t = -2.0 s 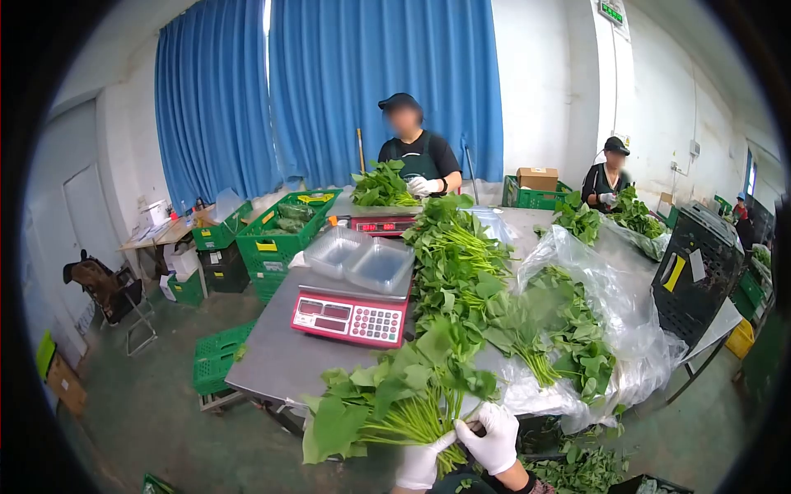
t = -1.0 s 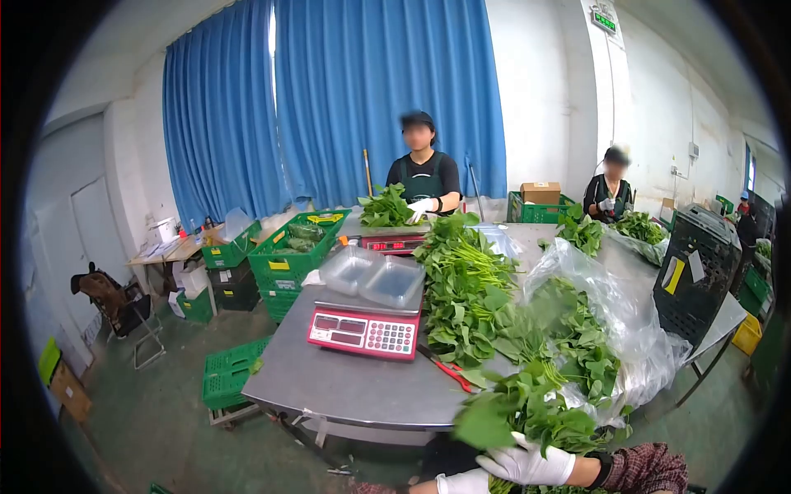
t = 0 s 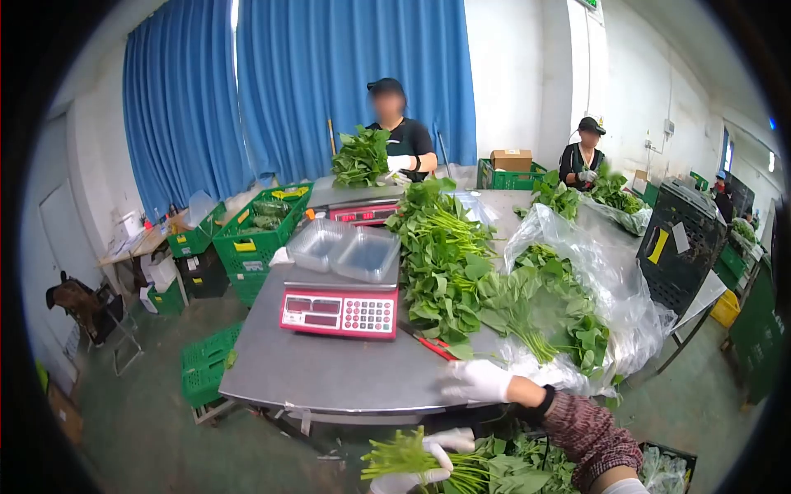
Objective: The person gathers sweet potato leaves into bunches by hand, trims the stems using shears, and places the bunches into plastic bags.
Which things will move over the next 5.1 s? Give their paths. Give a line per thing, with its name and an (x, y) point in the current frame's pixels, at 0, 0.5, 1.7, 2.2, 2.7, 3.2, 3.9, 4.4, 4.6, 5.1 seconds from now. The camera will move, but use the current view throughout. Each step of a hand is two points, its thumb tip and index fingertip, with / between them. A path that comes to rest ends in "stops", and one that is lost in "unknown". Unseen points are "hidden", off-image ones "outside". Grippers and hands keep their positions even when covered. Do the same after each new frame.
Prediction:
large bunch of sweet potato leaves: (467, 469) hidden (542, 471) (542, 468) (537, 460) (531, 451) (535, 467) (540, 476) (538, 476) (568, 466)
red-handled knife: (431, 346) hidden (592, 452) (612, 445) (599, 440) (597, 440) (577, 450) (581, 459) (577, 463) outside

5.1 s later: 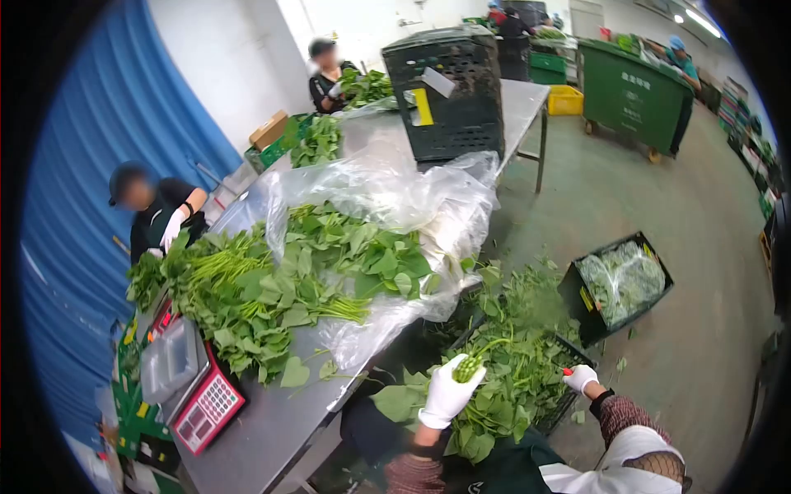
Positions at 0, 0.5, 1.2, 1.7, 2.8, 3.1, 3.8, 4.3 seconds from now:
large bunch of sweet potato leaves: (463, 408) (394, 476) (360, 493) outside (317, 363) (317, 340) (300, 286) (237, 171)
red-handled knife: (567, 372) (401, 367) (403, 353) (271, 406) (261, 400) stops
left hand: (482, 370)/(475, 369) (356, 440)/(365, 440) (357, 484)/(362, 479) outside (355, 445)/(349, 426) (355, 448)/(346, 430) (320, 438)/(307, 425) (308, 422)/(286, 413)
right hand: (561, 378)/(568, 377) (396, 390)/(392, 377) (405, 378)/(403, 357) (268, 410)/(247, 402) (355, 410)/(338, 405) (320, 374)/(308, 365) (319, 278)/(315, 267) (242, 231)/(239, 227)

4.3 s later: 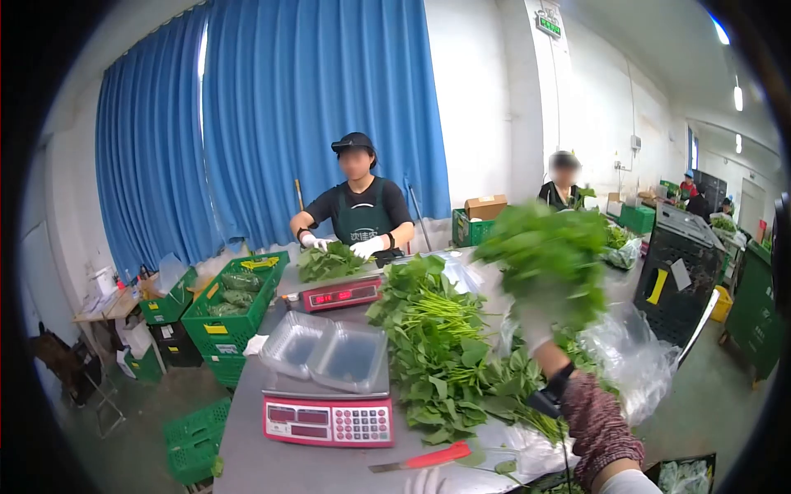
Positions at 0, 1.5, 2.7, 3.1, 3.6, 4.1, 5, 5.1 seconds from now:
large bunch of sweet potato leaves: (546, 259) (439, 333) (430, 331) (425, 342) (435, 340) (428, 344) (421, 347) (421, 349)
left hand: outside/(446, 482) outside/(446, 478) (452, 365)/(444, 350) (444, 372)/(437, 356) (460, 361)/(453, 353) (446, 366)/(445, 351) (436, 366)/(427, 351) (433, 367)/(425, 354)
right hand: (517, 310)/(512, 304) (467, 370)/(466, 354) (463, 362)/(452, 357) (441, 324)/(447, 327) (471, 316)/(467, 316) (460, 314)/(451, 315) (459, 325)/(450, 325) (466, 321)/(458, 320)

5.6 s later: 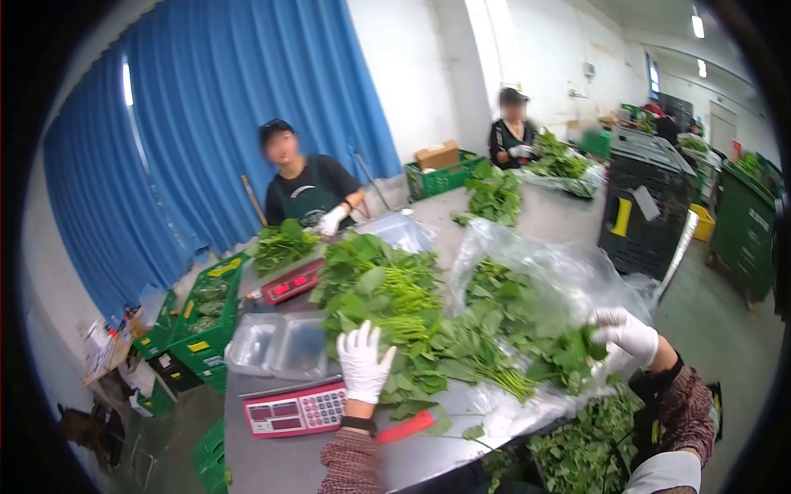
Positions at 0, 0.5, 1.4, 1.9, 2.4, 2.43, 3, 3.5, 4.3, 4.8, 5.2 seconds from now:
small bunch of sweet potato leaves: (484, 358) (491, 364) (527, 275) (423, 438) (453, 442) (453, 442) (450, 442) (421, 446) (456, 424) (434, 436) (464, 428)
left hand: (391, 349)/(375, 330) (435, 424)/(432, 408) (500, 470)/(495, 456) (464, 448)/(470, 433) (482, 450)/(479, 436) (481, 449)/(478, 436) (479, 445)/(484, 442) (467, 447)/(470, 443) (482, 469)/(491, 468) (463, 459)/(477, 455) (486, 460)/(502, 459)
right hand: (591, 342)/(583, 338) (522, 388)/(531, 378) (530, 356)/(541, 338) (480, 463)/(483, 443) (506, 451)/(500, 444) (507, 450)/(500, 444) (585, 442)/(577, 438) (509, 485)/(520, 450) (476, 457)/(482, 449) (535, 477)/(530, 479) (548, 467)/(549, 451)

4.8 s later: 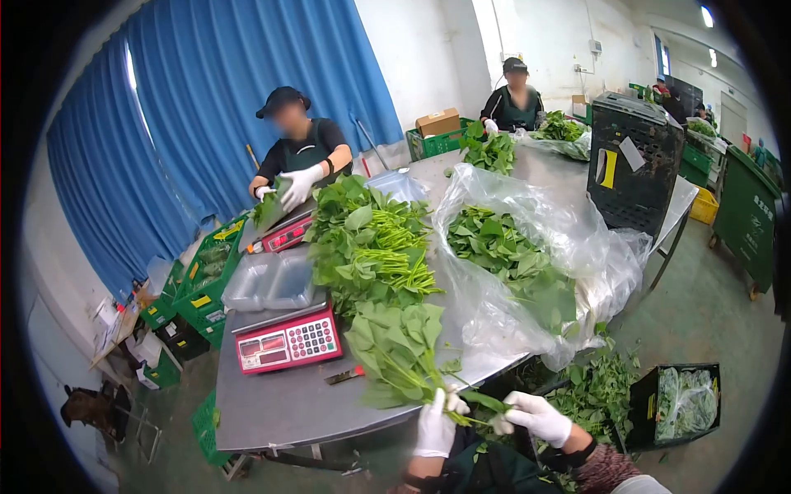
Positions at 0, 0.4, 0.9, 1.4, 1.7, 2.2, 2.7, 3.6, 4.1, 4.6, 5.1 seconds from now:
small bunch of sweet potato leaves: (403, 356) (430, 344) (411, 357) (410, 349) (375, 345) (414, 349) (396, 347) (392, 343) (372, 337) (411, 348) (401, 348)
left hand: (436, 389)/(452, 388) (458, 391)/(476, 392) (441, 400)/(462, 398) (443, 398)/(456, 395) (424, 389)/(430, 379) (450, 400)/(445, 395) (424, 390)/(438, 384) (421, 394)/(439, 394) (423, 380)/(429, 374) (440, 397)/(440, 396) (421, 398)/(430, 397)
right hand: (509, 413)/(505, 416) (522, 402)/(524, 382) (468, 399)/(475, 379) (477, 415)/(477, 413) (561, 414)/(560, 404) (435, 396)/(435, 379) (460, 417)/(455, 415) (439, 398)/(436, 384) (522, 439)/(517, 428) (433, 392)/(446, 386) (446, 412)/(447, 412)

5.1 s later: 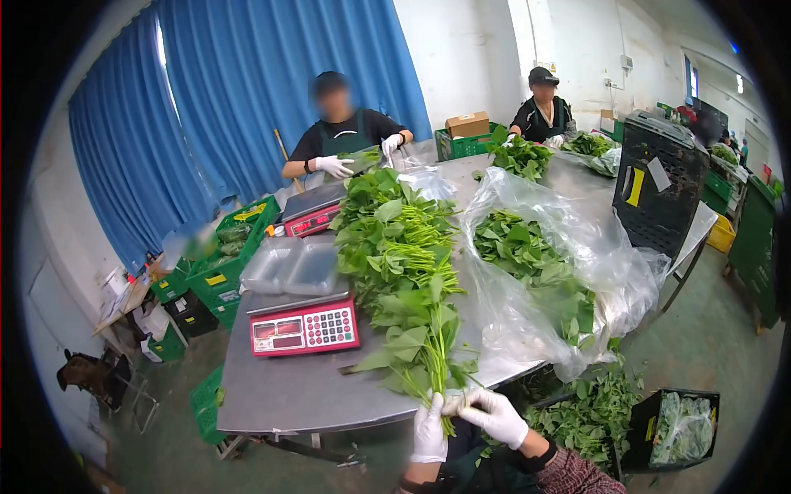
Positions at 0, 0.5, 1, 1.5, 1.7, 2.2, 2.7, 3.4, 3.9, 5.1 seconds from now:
small bunch of sweet potato leaves: (423, 343) (434, 318) (456, 337) (431, 340) (428, 342) (426, 353) (424, 356) (396, 336) (407, 334) (381, 341)
left hand: (437, 396)/(445, 395) (448, 384)/(441, 369) (472, 414)/(468, 406) (449, 403)/(454, 389) (447, 410)/(454, 406) (430, 406)/(442, 394) (436, 406)/(448, 399) (431, 391)/(442, 382) (440, 402)/(454, 397) (432, 384)/(431, 372)
right hand: (462, 412)/(462, 411) (529, 432)/(534, 402) (456, 382)/(452, 386) (454, 405)/(456, 388) (442, 395)/(442, 379) (455, 419)/(460, 414) (459, 421)/(465, 416) (587, 432)/(595, 415) (473, 367)/(487, 327) (565, 368)/(559, 353)

